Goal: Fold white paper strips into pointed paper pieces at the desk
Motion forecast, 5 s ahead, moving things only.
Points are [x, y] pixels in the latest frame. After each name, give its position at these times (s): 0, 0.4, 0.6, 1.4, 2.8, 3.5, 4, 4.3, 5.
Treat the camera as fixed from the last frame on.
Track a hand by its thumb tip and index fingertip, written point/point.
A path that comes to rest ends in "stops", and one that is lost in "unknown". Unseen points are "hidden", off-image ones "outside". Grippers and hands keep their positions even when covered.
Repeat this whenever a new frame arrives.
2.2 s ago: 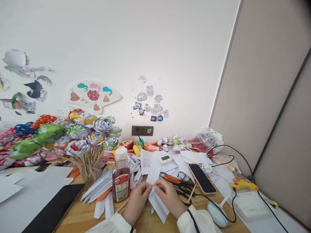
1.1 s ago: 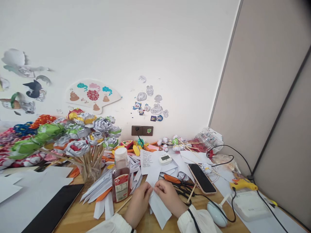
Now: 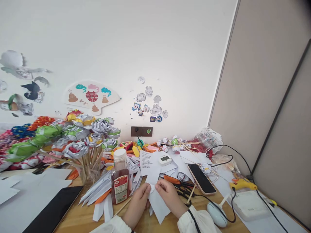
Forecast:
white paper strip: [158, 203] [157, 211] [157, 212] [155, 214] [154, 209] [154, 190] [150, 185] stops
right hand: [155, 185]/[157, 192] [154, 188]/[158, 198] [153, 189]/[157, 199] [153, 193]/[158, 200] [154, 190]/[158, 199] [162, 177]/[159, 177] [154, 194]/[150, 194] [152, 196]/[150, 195] [152, 190]/[154, 189]

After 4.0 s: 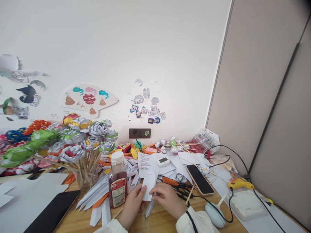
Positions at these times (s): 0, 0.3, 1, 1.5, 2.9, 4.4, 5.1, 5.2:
left hand: [149, 186]/[148, 193] [150, 186]/[148, 194] [152, 188]/[150, 197] [152, 196]/[155, 194] [154, 191]/[152, 197] [156, 194]/[153, 194] [156, 195]/[152, 186] [156, 196]/[151, 184]
right hand: [152, 197]/[148, 197] [150, 199]/[148, 198] [150, 192]/[153, 192] [154, 189]/[156, 189] [153, 193]/[154, 192] [152, 190]/[153, 190] [152, 194]/[154, 182] [152, 195]/[154, 182]

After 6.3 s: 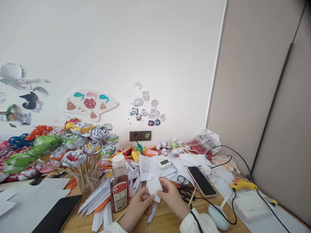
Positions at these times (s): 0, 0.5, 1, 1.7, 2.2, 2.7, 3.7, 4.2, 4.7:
white paper strip: [155, 188] [158, 196] [156, 195] [156, 194] [156, 207] [156, 202] [156, 197] [157, 196] [156, 200]
left hand: [156, 193]/[152, 197] [154, 192]/[149, 196] [152, 190]/[150, 192] [152, 190]/[152, 188] [152, 191]/[151, 196] [151, 190]/[149, 192] [153, 192]/[152, 189] [152, 192]/[152, 192] [155, 194]/[153, 195]
right hand: [158, 193]/[156, 181] [163, 195]/[158, 191] [163, 189]/[162, 192] [163, 187]/[161, 186] [161, 191]/[159, 192] [162, 195]/[159, 195] [161, 191]/[159, 190] stops

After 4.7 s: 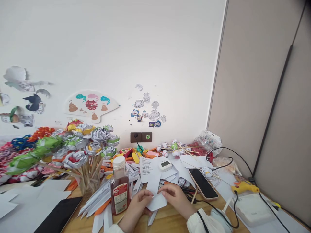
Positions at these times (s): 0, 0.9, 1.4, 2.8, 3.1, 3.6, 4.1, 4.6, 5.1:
white paper strip: [157, 203] [159, 203] [159, 201] [159, 203] [158, 202] [158, 203] [159, 206] [159, 211] [159, 202]
left hand: [155, 196]/[154, 198] [158, 199]/[156, 199] [156, 196]/[156, 199] [155, 196]/[153, 205] [155, 195]/[153, 204] [155, 195]/[153, 205] [157, 200]/[154, 209] [159, 204]/[156, 211] [156, 199]/[158, 202]
right hand: [162, 192]/[159, 192] [161, 195]/[159, 196] [162, 195]/[160, 194] [163, 196]/[160, 195] [163, 195]/[160, 193] [164, 197]/[160, 196] [164, 198]/[160, 193] [161, 202]/[157, 198] [164, 191]/[162, 186]

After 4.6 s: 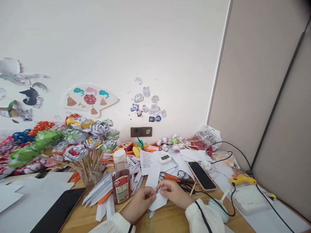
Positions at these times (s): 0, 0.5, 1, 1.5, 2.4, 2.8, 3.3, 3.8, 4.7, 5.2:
white paper strip: [158, 201] [159, 193] [156, 185] [161, 198] [155, 189] [158, 185] [157, 188] [157, 187] [158, 191] [158, 192]
pointed folded white paper piece: [152, 214] [152, 214] [152, 214] [158, 214] [158, 211] stops
left hand: [159, 195]/[156, 201] [156, 190]/[158, 193] [155, 188]/[154, 192] [158, 189]/[155, 196] [149, 180]/[146, 184] [152, 183]/[149, 189] [155, 186]/[152, 188] [153, 185]/[153, 184] [157, 189]/[155, 190] [157, 188]/[157, 193]
right hand: [161, 193]/[157, 189] [164, 183]/[162, 178] [166, 174]/[163, 177] [160, 185]/[161, 191] [161, 196]/[159, 189] [161, 191]/[158, 185] [162, 186]/[160, 190] [162, 184]/[159, 183] [161, 187]/[159, 189] [161, 187]/[159, 189]

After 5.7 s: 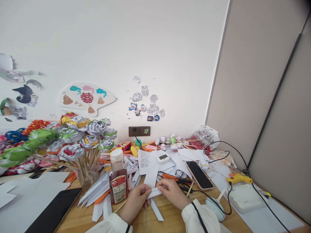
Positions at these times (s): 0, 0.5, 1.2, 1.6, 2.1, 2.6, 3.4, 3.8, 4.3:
left hand: [154, 189]/[153, 195] [155, 191]/[155, 197] [153, 189]/[151, 196] [153, 189]/[152, 195] [152, 189]/[153, 188] [153, 187]/[153, 190] [154, 193]/[154, 191] [153, 191]/[153, 191] [149, 186]/[152, 185]
right hand: [159, 187]/[157, 190] [157, 190]/[156, 194] [160, 186]/[158, 191] [157, 189]/[156, 191] [158, 189]/[154, 188] [156, 187]/[156, 190] [157, 187]/[156, 189] [157, 190]/[154, 193] [157, 190]/[151, 187]

